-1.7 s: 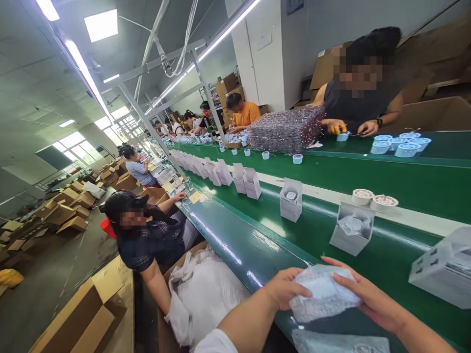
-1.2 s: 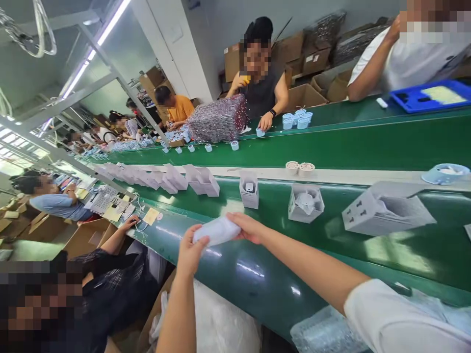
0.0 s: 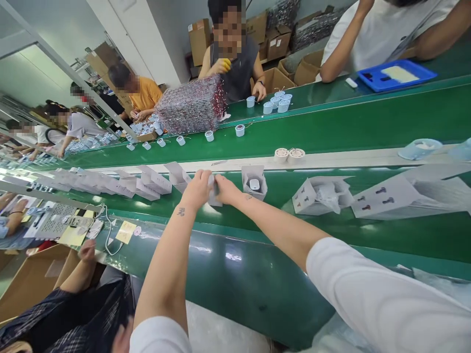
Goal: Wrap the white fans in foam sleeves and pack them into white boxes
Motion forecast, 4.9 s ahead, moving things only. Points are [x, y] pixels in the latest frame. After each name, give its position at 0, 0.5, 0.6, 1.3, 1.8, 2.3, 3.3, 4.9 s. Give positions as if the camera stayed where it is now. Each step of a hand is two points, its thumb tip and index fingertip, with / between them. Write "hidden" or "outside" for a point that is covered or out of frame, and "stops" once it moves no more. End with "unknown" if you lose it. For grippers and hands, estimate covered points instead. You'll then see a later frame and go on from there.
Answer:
fan in foam sleeve: hidden hidden hidden [361, 338] [243, 276] [176, 178] [202, 177] hidden
left hand: [210, 186]/[212, 174] [218, 196]/[220, 189] [220, 198]/[221, 189] [349, 351]/[338, 325] [228, 272]/[213, 258] [168, 182]/[161, 181] [199, 183]/[201, 174] outside/[366, 347]
right hand: [217, 196]/[215, 185] [222, 196]/[217, 180] [222, 196]/[216, 179] [391, 348]/[351, 316] [256, 277]/[241, 248] [197, 188]/[197, 167] [204, 188]/[204, 173] outside

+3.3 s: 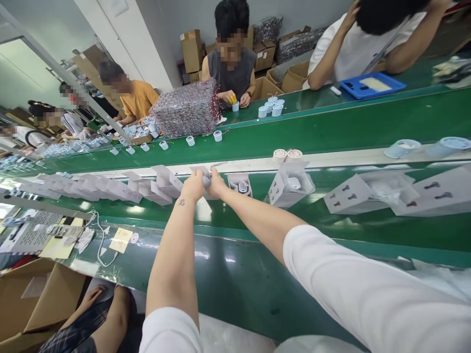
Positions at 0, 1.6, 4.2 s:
fan in foam sleeve: outside outside [206, 340]
left hand: [202, 185]/[203, 176] outside/[384, 346] outside/[173, 339]
right hand: [206, 190]/[206, 175] outside [247, 238]/[237, 220]

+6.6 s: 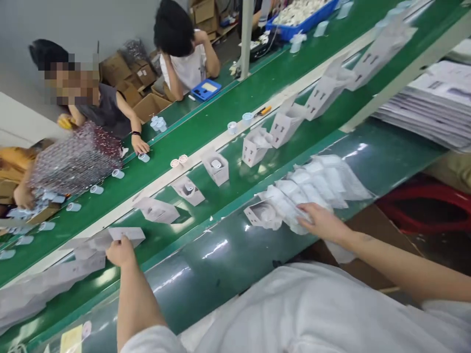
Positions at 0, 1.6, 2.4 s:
fan in foam sleeve: [287, 209] [228, 271] [235, 251]
white box: [127, 236] hidden [235, 249]
left hand: [125, 237]/[123, 245] [230, 301]/[221, 282] [226, 258]/[219, 244]

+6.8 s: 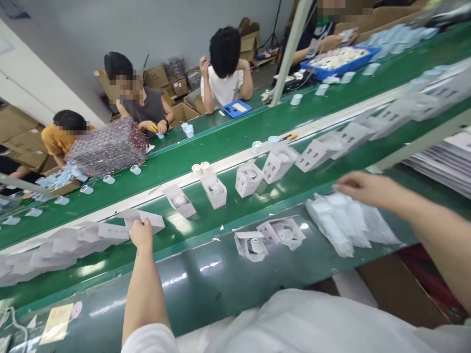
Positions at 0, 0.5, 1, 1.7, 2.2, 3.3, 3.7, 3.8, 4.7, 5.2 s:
fan in foam sleeve: [329, 226] [320, 213] [346, 218] [177, 239] [148, 216] hidden hidden hidden hidden hidden
fan in foam sleeve: [350, 221] [350, 221] [350, 221] hidden hidden hidden [339, 208] [341, 207] [344, 221] [108, 290]
white box: [180, 201] [180, 201] [180, 201] [180, 201] [163, 219] [166, 213] [166, 213] [166, 213] hidden hidden
right hand: [323, 185]/[328, 186] [332, 233]/[332, 220] [357, 239]/[359, 225] [247, 241]/[238, 245] [161, 218]/[155, 211] [212, 186]/[207, 184] [330, 213]/[338, 199] [331, 217]/[341, 199] [348, 216]/[330, 176] [146, 258]/[144, 247]

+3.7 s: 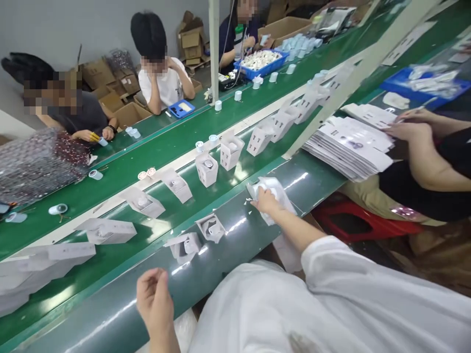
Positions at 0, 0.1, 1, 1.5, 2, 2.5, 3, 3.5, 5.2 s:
fan in foam sleeve: [260, 196] [262, 195] [232, 217] [12, 349] [48, 260] [81, 240] hidden hidden hidden
white box: [144, 203] [144, 203] [144, 203] [144, 203] [106, 239] [129, 225] [134, 218] [134, 218] hidden
white box: [177, 185] [177, 185] [177, 185] [177, 185] [177, 185] [177, 185] [177, 185] [177, 185] [101, 241]
left hand: [163, 273]/[155, 274] [186, 263]/[177, 261] [203, 299]/[189, 259] outside [41, 269]/[41, 269] [86, 244]/[85, 241] [32, 299]/[40, 295] [143, 283]/[145, 286] unknown
right hand: [253, 202]/[259, 189] [255, 204]/[261, 188] [226, 215]/[225, 180] [71, 292]/[72, 281] [88, 252]/[77, 238] [102, 244]/[91, 233] [89, 246]/[76, 233] [260, 189]/[268, 174] [82, 245]/[77, 242]

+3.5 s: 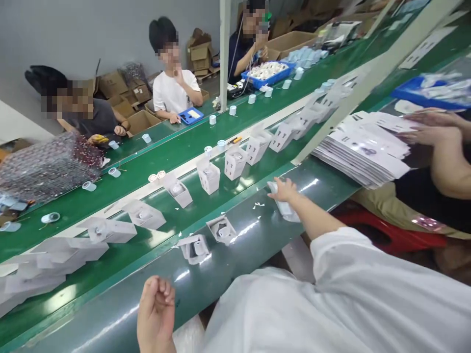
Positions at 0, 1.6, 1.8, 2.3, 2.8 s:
fan in foam sleeve: [284, 201] hidden [67, 249] [71, 241] hidden
white box: [177, 190] [105, 243] [109, 239] [108, 237] [106, 234]
right hand: [269, 193]/[277, 178] [93, 243]/[88, 239] [95, 240]/[91, 233] [97, 239]/[95, 231] [97, 238]/[97, 230]

